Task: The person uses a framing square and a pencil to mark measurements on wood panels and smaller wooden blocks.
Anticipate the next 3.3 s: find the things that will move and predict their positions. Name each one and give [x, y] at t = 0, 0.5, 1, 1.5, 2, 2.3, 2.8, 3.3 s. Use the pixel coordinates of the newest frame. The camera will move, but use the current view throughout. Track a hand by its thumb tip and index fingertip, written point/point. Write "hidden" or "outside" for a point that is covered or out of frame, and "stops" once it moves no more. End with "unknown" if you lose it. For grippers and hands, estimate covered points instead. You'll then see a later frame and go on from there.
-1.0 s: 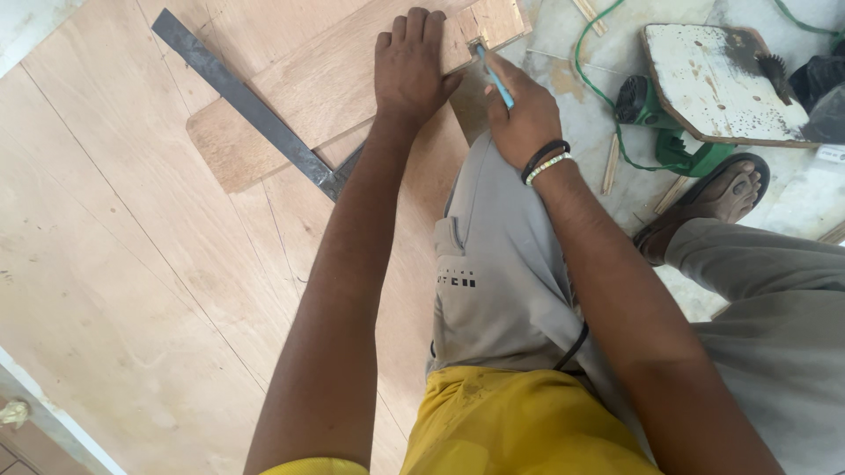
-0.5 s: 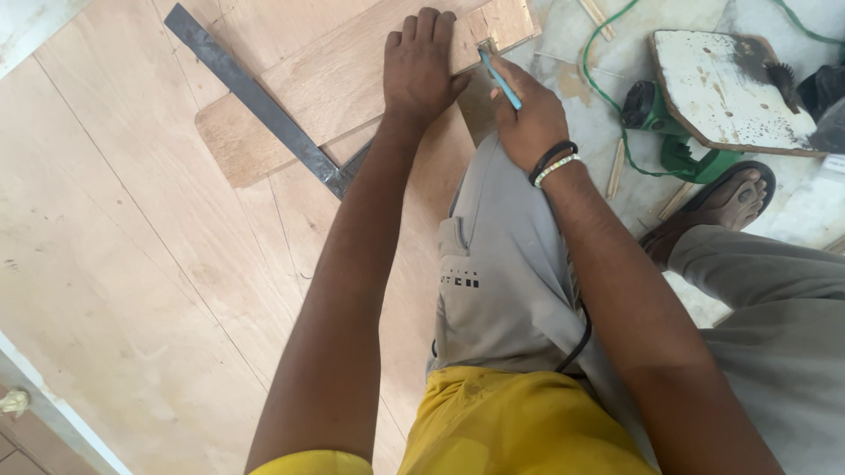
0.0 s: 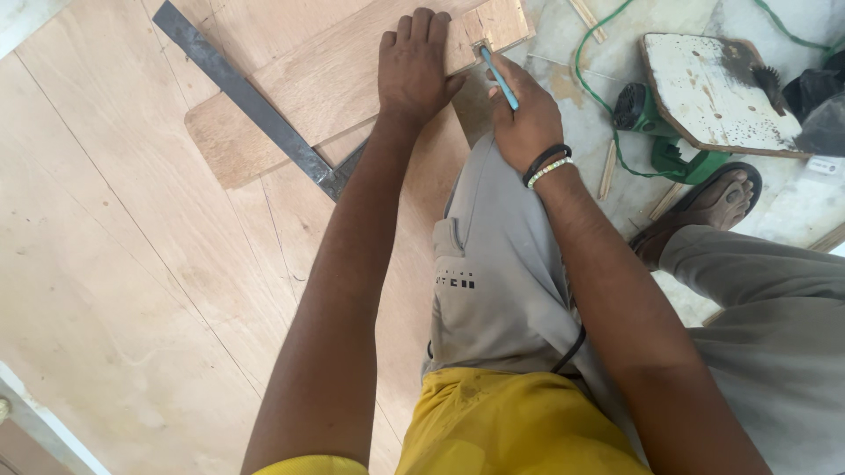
right hand: [495, 91]/[494, 56] [491, 93]/[487, 57] [492, 96]/[486, 60] [495, 96]/[491, 69] [495, 95]/[489, 66] [500, 96]/[495, 74] [498, 95]/[490, 66] [496, 92]/[488, 66]

